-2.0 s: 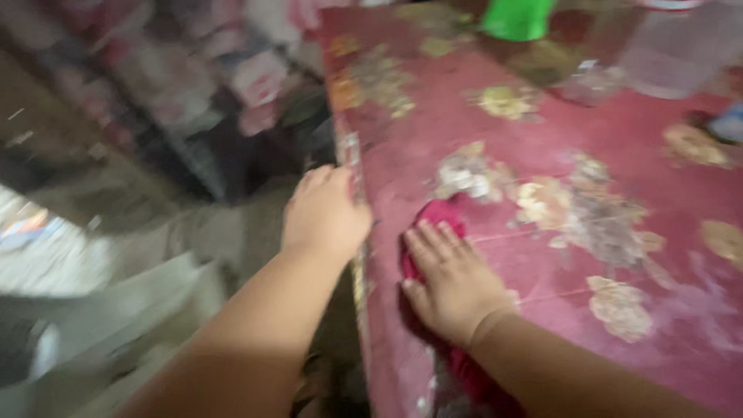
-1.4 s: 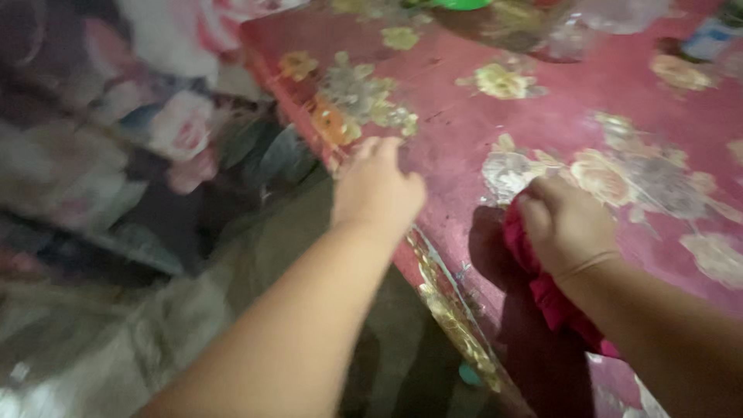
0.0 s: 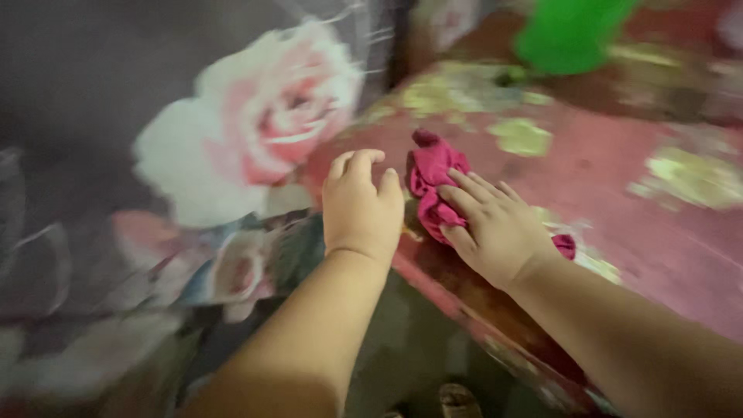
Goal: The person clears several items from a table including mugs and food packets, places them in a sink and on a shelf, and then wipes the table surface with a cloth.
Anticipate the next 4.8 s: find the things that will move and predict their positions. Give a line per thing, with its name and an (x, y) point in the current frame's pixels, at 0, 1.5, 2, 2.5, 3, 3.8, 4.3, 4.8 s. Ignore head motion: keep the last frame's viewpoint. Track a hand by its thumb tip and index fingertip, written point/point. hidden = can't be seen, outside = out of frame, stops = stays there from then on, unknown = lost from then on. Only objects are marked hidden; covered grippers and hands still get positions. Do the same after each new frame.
magenta cloth: (443, 192) (416, 118) (439, 89) (416, 149) (544, 228) (538, 259) (466, 171) (677, 108)
small green fruit: (507, 79) (392, 85) (396, 54) (415, 58) (484, 89) (522, 166) (495, 124) (568, 90)
left hand: (390, 172)/(377, 156) (389, 100)/(401, 90) (401, 62)/(407, 51) (424, 62)/(427, 52) (487, 96)/(490, 87) (520, 170)/(520, 157) (499, 130)/(505, 118) (567, 103)/(568, 93)
right hand: (449, 229)/(445, 191) (420, 161)/(443, 132) (441, 129)/(465, 102) (409, 171)/(409, 143) (539, 267)/(544, 233) (466, 287)/(482, 239) (423, 190)/(432, 168) (663, 144)/(670, 129)

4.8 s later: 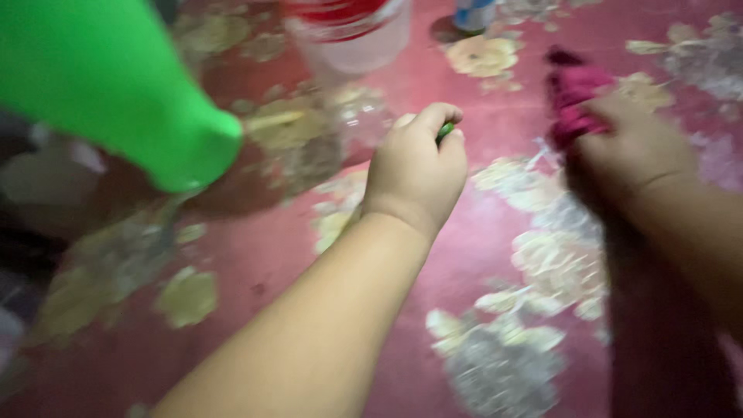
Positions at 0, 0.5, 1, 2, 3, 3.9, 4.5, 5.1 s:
magenta cloth: (580, 102) (678, 43) (419, 265) (468, 247) stops
small green fruit: (446, 130) (456, 146) (384, 145) hidden hidden hidden hidden hidden
empty Coca-Cola bottle: (348, 46) (348, 46) (348, 46) (295, 9) (197, 11) (193, 48) (203, 16) (155, 38)
left hand: (456, 133)/(455, 116) (466, 141)/(461, 128) (392, 148)/(393, 130) (335, 77)/(321, 54) (285, 110)/(276, 101) (282, 105)/(275, 102) (283, 88)/(283, 90) (272, 83)/(271, 91)
right hand: (581, 131)/(586, 108) (655, 51)/(653, 50) (385, 251)/(391, 215) (334, 133)/(409, 42) (302, 138)/(363, 58) (326, 155)/(358, 73) (365, 141)/(402, 66) (307, 125)/(331, 42)

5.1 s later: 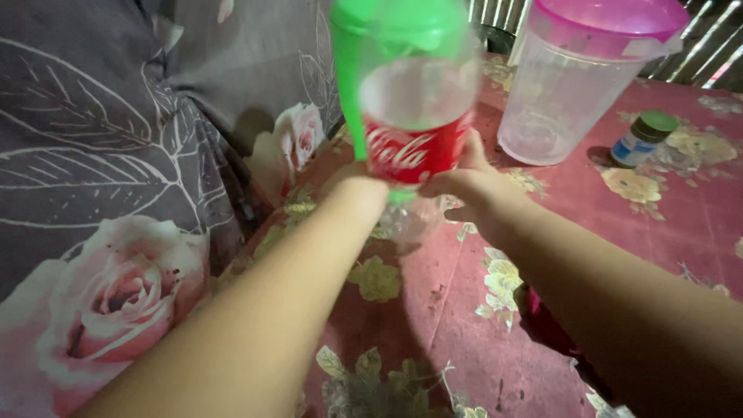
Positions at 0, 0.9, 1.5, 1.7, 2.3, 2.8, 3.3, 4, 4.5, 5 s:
magenta cloth: (543, 316) (543, 316) (441, 284) (433, 366) outside (705, 408) (711, 306) outside outside outside
empty Coca-Cola bottle: (414, 128) (300, 114) (300, 114) (300, 114) (300, 114) (300, 114) (300, 114) (300, 114) hidden hidden
left hand: (388, 150)/(380, 154) (371, 133)/(370, 141) (427, 174)/(433, 185) (500, 217)/(507, 231) (638, 365)/(614, 359) (609, 300)/(588, 299) (604, 257)/(595, 254) (728, 233)/(709, 225) outside outside
right hand: (430, 188)/(452, 133) (427, 195)/(487, 151) (436, 335)/(450, 287) (455, 417)/(459, 356) outside outside/(690, 411) (701, 347)/(696, 313) outside outside outside

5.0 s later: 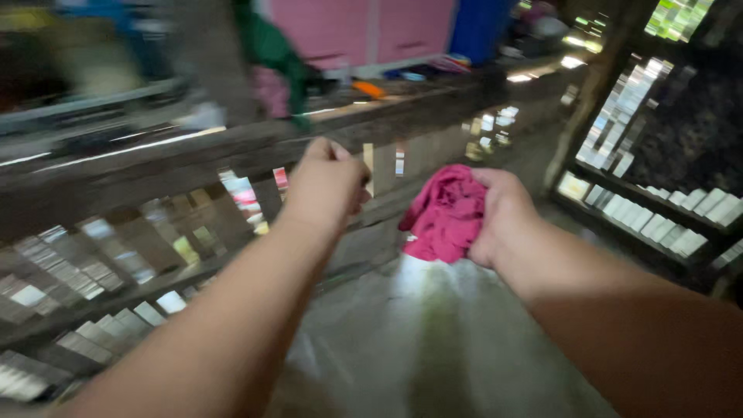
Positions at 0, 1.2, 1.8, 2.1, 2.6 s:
magenta cloth: (447, 215) (623, 59) (601, 29) (569, 47) (511, 74)
left hand: (360, 162)/(349, 159) (568, 46)/(564, 48) (587, 15)/(580, 26) (552, 41)/(550, 50) (501, 65)/(486, 85)
right hand: (473, 171)/(447, 172) (642, 39)/(628, 42) (610, 0)/(601, 2) (566, 19)/(562, 29) (496, 55)/(498, 69)

